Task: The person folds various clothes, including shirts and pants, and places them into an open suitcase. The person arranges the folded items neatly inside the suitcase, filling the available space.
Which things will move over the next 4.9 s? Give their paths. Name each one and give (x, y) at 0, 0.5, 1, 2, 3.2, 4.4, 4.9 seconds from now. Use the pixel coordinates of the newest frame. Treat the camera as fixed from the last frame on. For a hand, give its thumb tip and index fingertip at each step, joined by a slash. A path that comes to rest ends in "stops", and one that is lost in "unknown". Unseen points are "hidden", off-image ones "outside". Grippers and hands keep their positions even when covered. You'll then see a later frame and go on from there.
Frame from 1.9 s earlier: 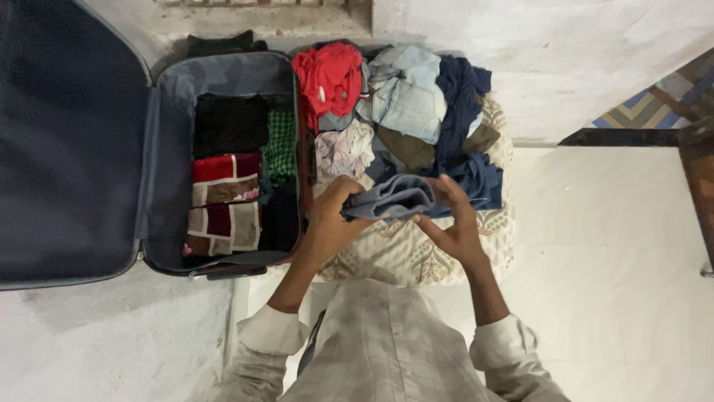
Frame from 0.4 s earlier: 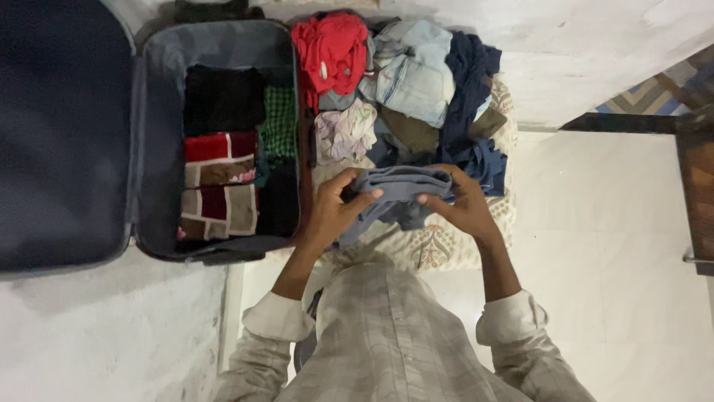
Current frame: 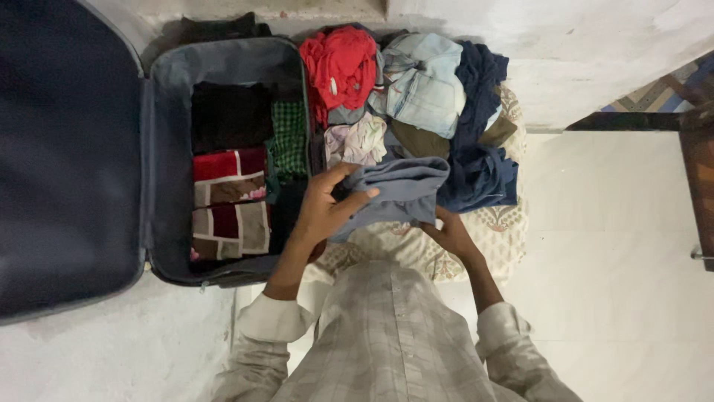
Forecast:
blue-grey Jockey shorts: (393, 195) (384, 197) (445, 269) (435, 232) (434, 262) (432, 261) (430, 258)
left hand: (373, 195)/(362, 175) (308, 198)/(305, 173) (403, 244)/(418, 230) (368, 236)/(364, 218) (367, 291)/(366, 279) (362, 280)/(362, 281) (364, 276)/(363, 274)
right hand: (421, 227)/(419, 210) (472, 218)/(468, 203) (485, 284)/(477, 261) (528, 249)/(523, 239) (496, 308)/(493, 299) (495, 273)/(513, 259) (498, 273)/(509, 265)

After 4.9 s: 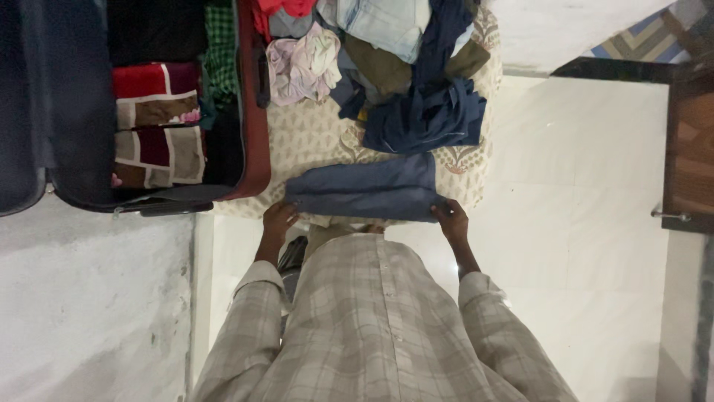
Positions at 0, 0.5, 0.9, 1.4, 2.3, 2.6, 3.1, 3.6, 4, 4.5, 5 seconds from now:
blue-grey Jockey shorts: (364, 189) (363, 191) (366, 196) (365, 193) (383, 154) (366, 190) (360, 192) (359, 183) (365, 185) (364, 187) (403, 176)
left hand: (295, 203)/(295, 202) (284, 212)/(291, 211) (305, 210)/(304, 210) (304, 203)/(298, 203) (301, 159)/(296, 156) (303, 203)/(298, 199) (297, 207)/(297, 207) (295, 201)/(297, 200) (298, 199)/(298, 201) (305, 198)/(301, 195) (392, 187)/(380, 169)
right hand: (430, 206)/(443, 200) (434, 229)/(439, 222) (430, 233)/(430, 227) (439, 220)/(447, 217) (459, 202)/(467, 197) (435, 227)/(442, 223) (422, 227)/(429, 221) (422, 194)/(433, 188) (424, 197)/(439, 198) (425, 196)/(429, 194) (420, 191)/(429, 194)

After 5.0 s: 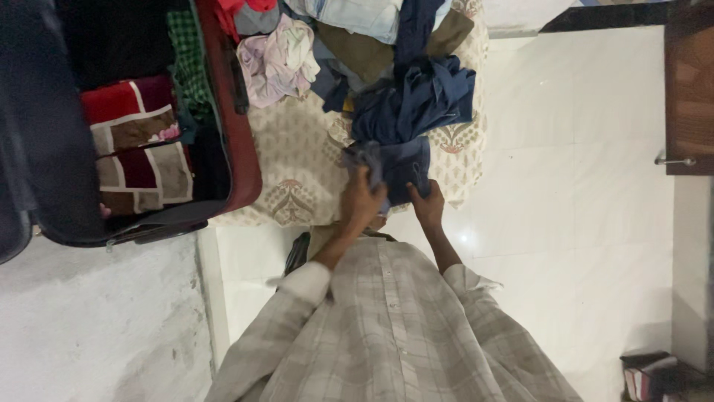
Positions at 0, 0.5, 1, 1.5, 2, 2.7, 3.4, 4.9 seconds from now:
blue-grey Jockey shorts: (393, 171) (395, 180) (380, 185) (355, 192) (314, 172) (231, 155) (225, 161) (233, 167)
left hand: (382, 184)/(368, 167) (375, 193)/(369, 186) (365, 195)/(364, 203) (336, 199)/(335, 184) (287, 190)/(278, 165) (152, 152)/(181, 135) (196, 191)/(184, 169) (194, 167)/(215, 171)
right hand: (411, 185)/(420, 186) (441, 187)/(427, 189) (409, 192)/(405, 192) (397, 205)/(390, 201) (375, 184)/(361, 180) (289, 158)/(289, 154) (262, 182)/(256, 144) (247, 174)/(268, 144)

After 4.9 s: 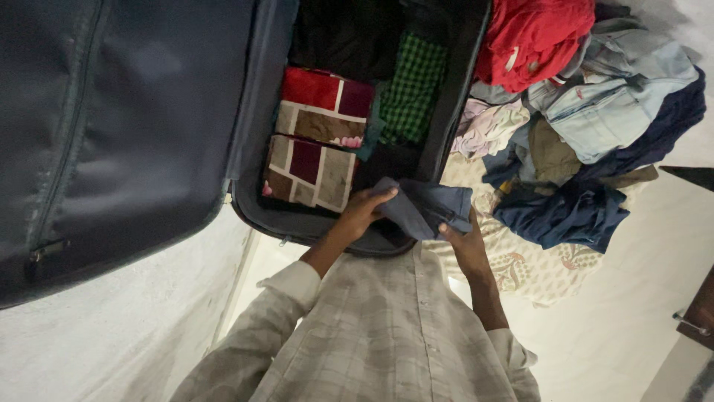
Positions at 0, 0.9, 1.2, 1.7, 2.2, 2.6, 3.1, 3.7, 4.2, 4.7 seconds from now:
blue-grey Jockey shorts: (422, 208) (372, 181) (382, 181) (384, 184) (377, 181) (378, 185) (368, 188) (370, 189) (363, 185) (363, 185)
left hand: (391, 193)/(394, 194) (364, 150)/(363, 125) (386, 154)/(381, 138) (385, 169)/(362, 146) (357, 156)/(354, 151) (372, 185)/(360, 176) (359, 191)/(340, 173) (362, 192)/(342, 161) (369, 187)/(364, 151) (366, 189)/(365, 152)
right hand: (441, 227)/(459, 201) (386, 231)/(397, 208) (375, 221)/(400, 202) (378, 208)/(406, 199) (398, 201)/(411, 201) (396, 197)/(405, 204) (391, 199)/(392, 200) (386, 220)/(399, 210) (374, 175)/(395, 156) (374, 177)/(393, 156)

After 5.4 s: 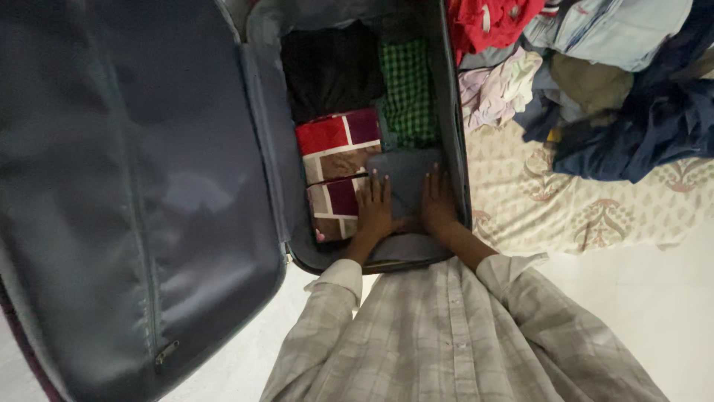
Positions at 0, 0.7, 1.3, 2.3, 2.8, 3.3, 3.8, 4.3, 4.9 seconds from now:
left hand: (408, 220)/(385, 177) (329, 159)/(297, 152) (315, 155)/(292, 155) (343, 124)/(322, 99) (338, 119)/(320, 95) (337, 123)/(318, 101) (381, 162)/(376, 133) (418, 193)/(420, 174) (474, 210)/(451, 214)
right hand: (415, 209)/(430, 175) (377, 181)/(388, 156) (369, 176)/(374, 143) (351, 133)/(354, 107) (350, 131)/(351, 106) (372, 119)/(381, 91) (382, 138)/(388, 121) (438, 212)/(433, 200) (493, 219)/(490, 191)

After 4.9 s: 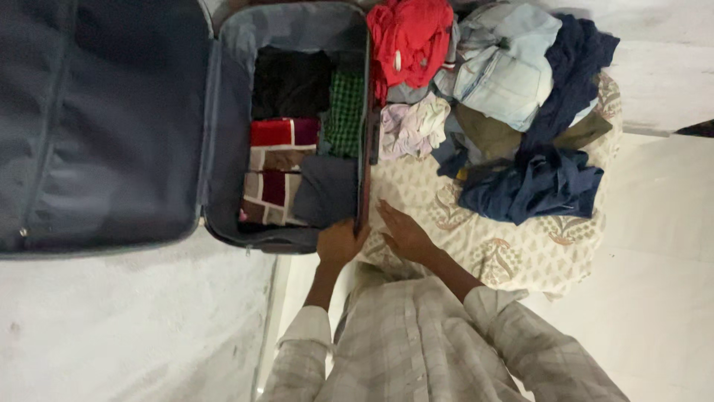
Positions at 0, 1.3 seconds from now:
left hand: (369, 226)/(352, 229) (349, 232)/(333, 237)
right hand: (385, 236)/(379, 208) (398, 244)/(397, 231)

